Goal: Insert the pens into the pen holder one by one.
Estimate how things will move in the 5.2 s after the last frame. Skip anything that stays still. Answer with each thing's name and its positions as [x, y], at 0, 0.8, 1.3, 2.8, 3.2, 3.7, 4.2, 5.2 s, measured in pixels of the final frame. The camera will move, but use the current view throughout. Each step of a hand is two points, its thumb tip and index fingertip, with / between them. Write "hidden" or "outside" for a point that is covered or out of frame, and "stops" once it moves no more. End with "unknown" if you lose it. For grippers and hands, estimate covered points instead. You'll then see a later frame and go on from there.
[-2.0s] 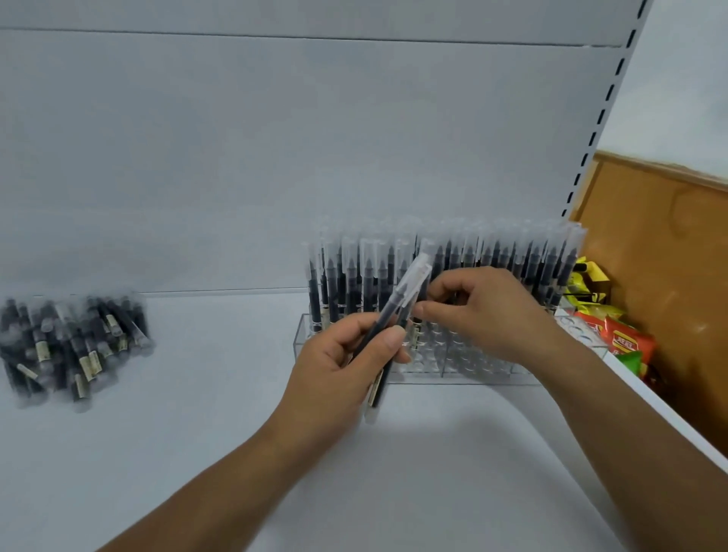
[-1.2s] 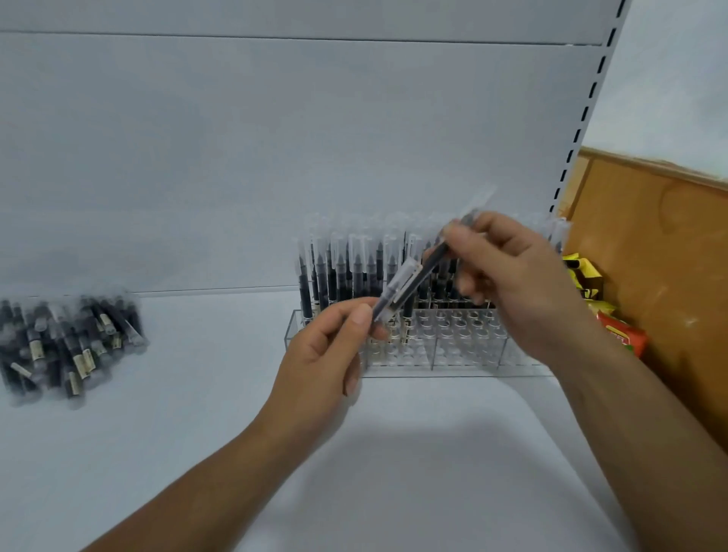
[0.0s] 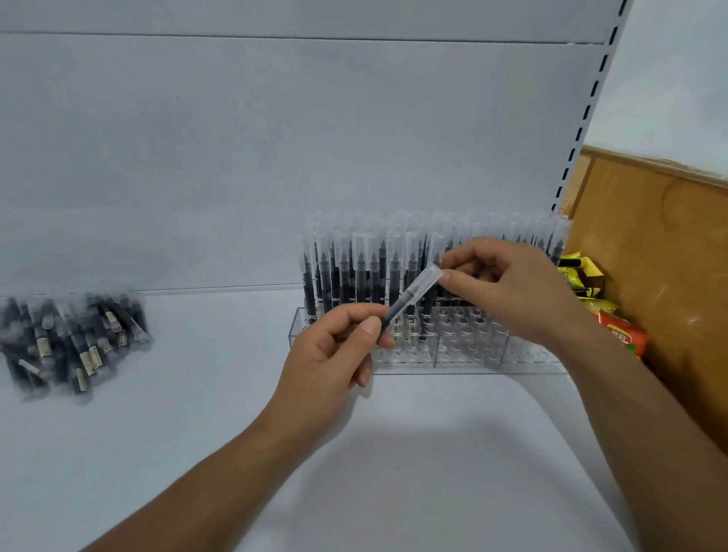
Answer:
black pen with clear cap: [392, 313] [486, 236] [465, 265] hidden hidden hidden hidden hidden
black pen with clear cap: hidden hidden hidden hidden hidden [124, 325] [105, 301] [85, 262]
black pen with clear cap: hidden hidden hidden hidden hidden hidden [53, 341] [15, 332]
black pen with clear cap: hidden hidden hidden hidden hidden hidden [43, 332] [2, 305]
left hand: [374, 323]/[391, 314] [405, 347]/[412, 318] [400, 362]/[411, 326] [64, 359]/[52, 314] [64, 364]/[82, 352] [53, 346]/[10, 327] [63, 334]/[28, 351] [19, 309]/[15, 304]
right hand: [436, 274]/[439, 269] [513, 197]/[511, 210] [469, 229]/[470, 233] [69, 344]/[93, 306] [111, 333]/[115, 323] [121, 324]/[119, 318] [129, 308]/[115, 318] [106, 290]/[99, 283]

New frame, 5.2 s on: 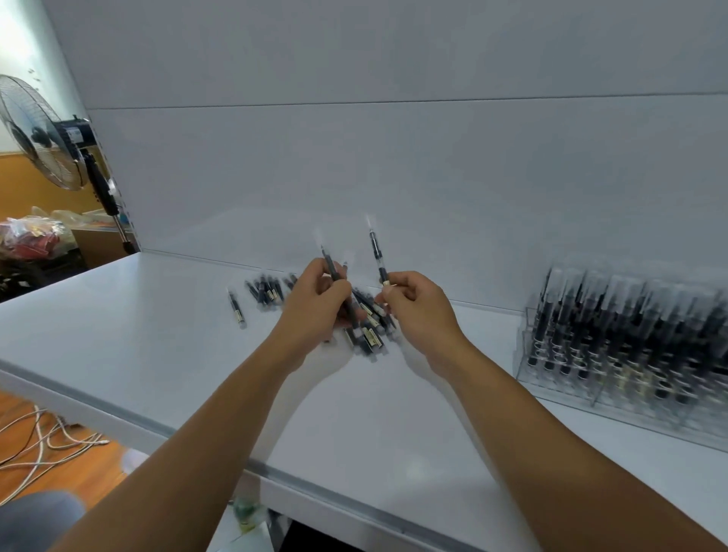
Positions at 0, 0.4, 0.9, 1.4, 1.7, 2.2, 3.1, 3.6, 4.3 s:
black pen with clear cap: [380, 262] [514, 288] outside outside outside outside hidden hidden hidden
black pen with clear cap: [340, 302] [458, 312] [659, 374] [709, 395] [708, 390] [701, 394] outside outside outside
black pen with clear cap: [338, 282] [444, 318] [649, 366] [688, 383] [687, 378] [685, 378] [687, 372] [693, 376] [700, 383]
left hand: [344, 287]/[345, 283] [452, 322]/[469, 311] [652, 388]/[672, 381] [709, 397]/[723, 396] [717, 394]/[725, 388] [706, 392]/[722, 388] [707, 387]/[722, 382] [701, 386]/[727, 384] [704, 391]/outside
right hand: [388, 284]/[383, 278] [510, 307]/[504, 314] outside outside [717, 358]/outside [716, 367]/outside outside outside outside

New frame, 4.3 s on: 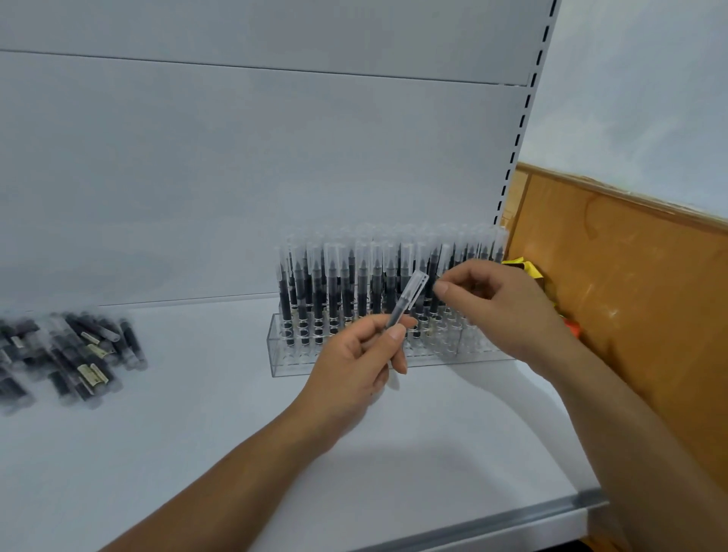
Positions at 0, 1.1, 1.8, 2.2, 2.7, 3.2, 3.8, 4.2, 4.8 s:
black pen with clear cap: [392, 322] [464, 257] [456, 276] [454, 285] [455, 289] hidden hidden hidden hidden
black pen with clear cap: hidden hidden hidden hidden hidden hidden hidden [52, 401] [65, 392]
left hand: [394, 328]/[412, 322] [412, 374]/[409, 323] [409, 377]/[408, 323] [411, 373]/[411, 319] [372, 381]/[384, 330] [95, 394]/[108, 362] [83, 365]/[92, 342] [57, 352]/[29, 334] [81, 361]/[35, 356]
right hand: [435, 283]/[435, 288] [471, 227]/[473, 230] [449, 257]/[463, 260] [447, 273]/[462, 278] [442, 292]/[465, 306] [144, 364]/[154, 352] [101, 358]/[96, 346] [87, 360]/[84, 338] [101, 358]/[96, 339]

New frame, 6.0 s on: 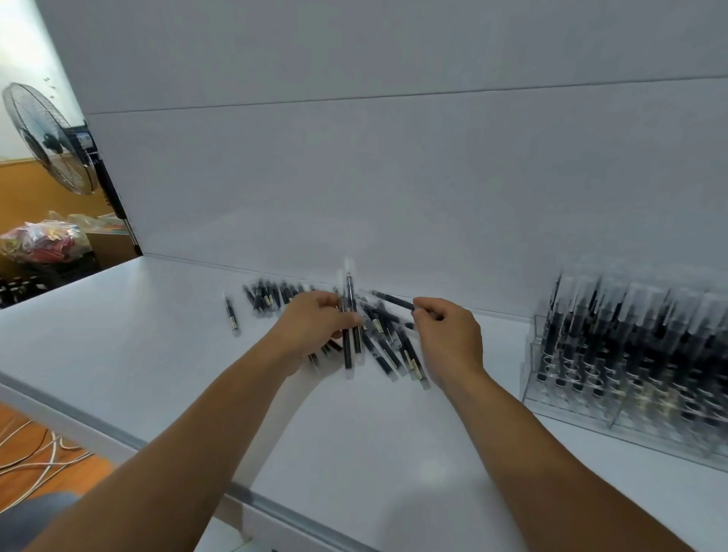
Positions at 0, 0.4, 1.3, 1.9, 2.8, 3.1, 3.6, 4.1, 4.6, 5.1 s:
black pen with clear cap: [400, 303] [393, 288] outside outside outside outside outside outside outside hidden
black pen with clear cap: [354, 313] [378, 299] outside outside outside outside outside outside outside outside
black pen with clear cap: [345, 324] [366, 303] outside outside outside outside outside outside stops
left hand: [364, 313]/[352, 309] [381, 292]/[388, 280] outside outside outside outside outside outside outside outside
right hand: [422, 308]/[409, 302] [399, 315]/[392, 302] outside outside outside outside outside outside outside outside

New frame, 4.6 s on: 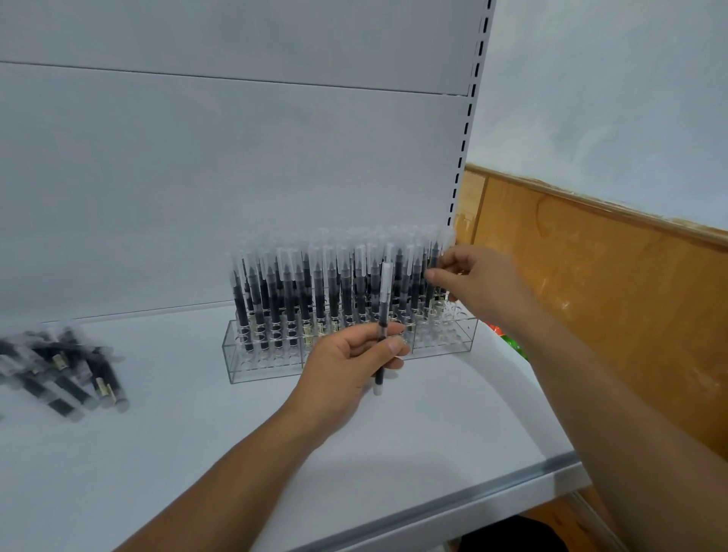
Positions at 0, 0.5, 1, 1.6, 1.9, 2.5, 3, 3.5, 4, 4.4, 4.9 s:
black pen with clear cap: [382, 328] [384, 329] [392, 329] [466, 252] [456, 253] [442, 284] [433, 285] hidden hidden hidden hidden
black pen with clear cap: hidden hidden hidden hidden hidden hidden hidden hidden [65, 368] [78, 370] [68, 350]
left hand: [398, 343]/[402, 330] [398, 346]/[404, 331] [401, 348]/[412, 342] [395, 350]/[390, 309] [392, 353]/[392, 305] [391, 353]/[389, 304] [318, 358]/[324, 321] outside/[13, 378] [5, 427]/[26, 408] outside outside
right hand: [424, 268]/[433, 269] [417, 286]/[434, 289] [400, 325]/[398, 322] [468, 239]/[464, 242] [454, 235]/[455, 242] [431, 278]/[446, 285] [424, 288]/[437, 299] [48, 378]/[54, 370] [46, 383]/[53, 392] [84, 363]/[67, 372] [92, 348]/[79, 338]

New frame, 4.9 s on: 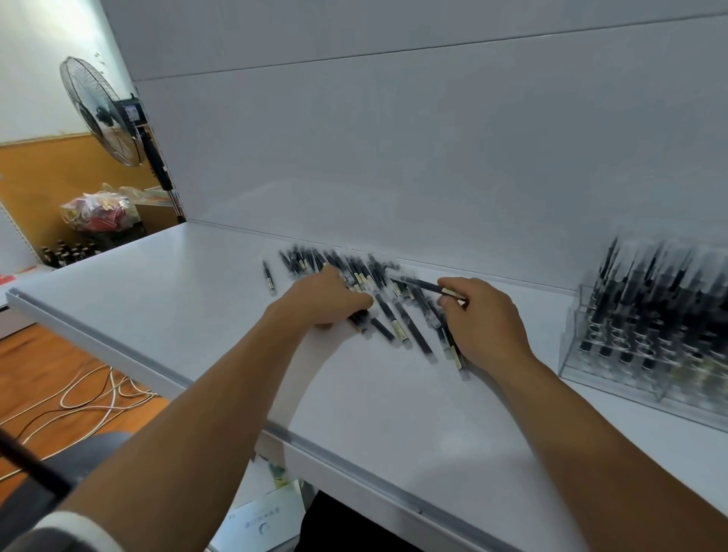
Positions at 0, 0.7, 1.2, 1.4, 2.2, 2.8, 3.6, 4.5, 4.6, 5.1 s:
black pen with clear cap: [430, 287] [436, 276] [432, 275] [431, 276] [468, 252] outside outside outside outside outside
pair of black pens: [350, 310] [349, 307] [349, 302] [353, 298] [408, 292] outside outside outside outside outside
left hand: [365, 295]/[336, 282] [346, 298]/[330, 293] [363, 303]/[333, 292] [365, 304]/[342, 292] [427, 260]/[431, 271] outside outside outside outside outside
right hand: [447, 291]/[436, 280] [447, 286]/[443, 292] [447, 286]/[443, 291] [447, 286]/[442, 292] [472, 261]/[469, 265] outside outside outside outside outside

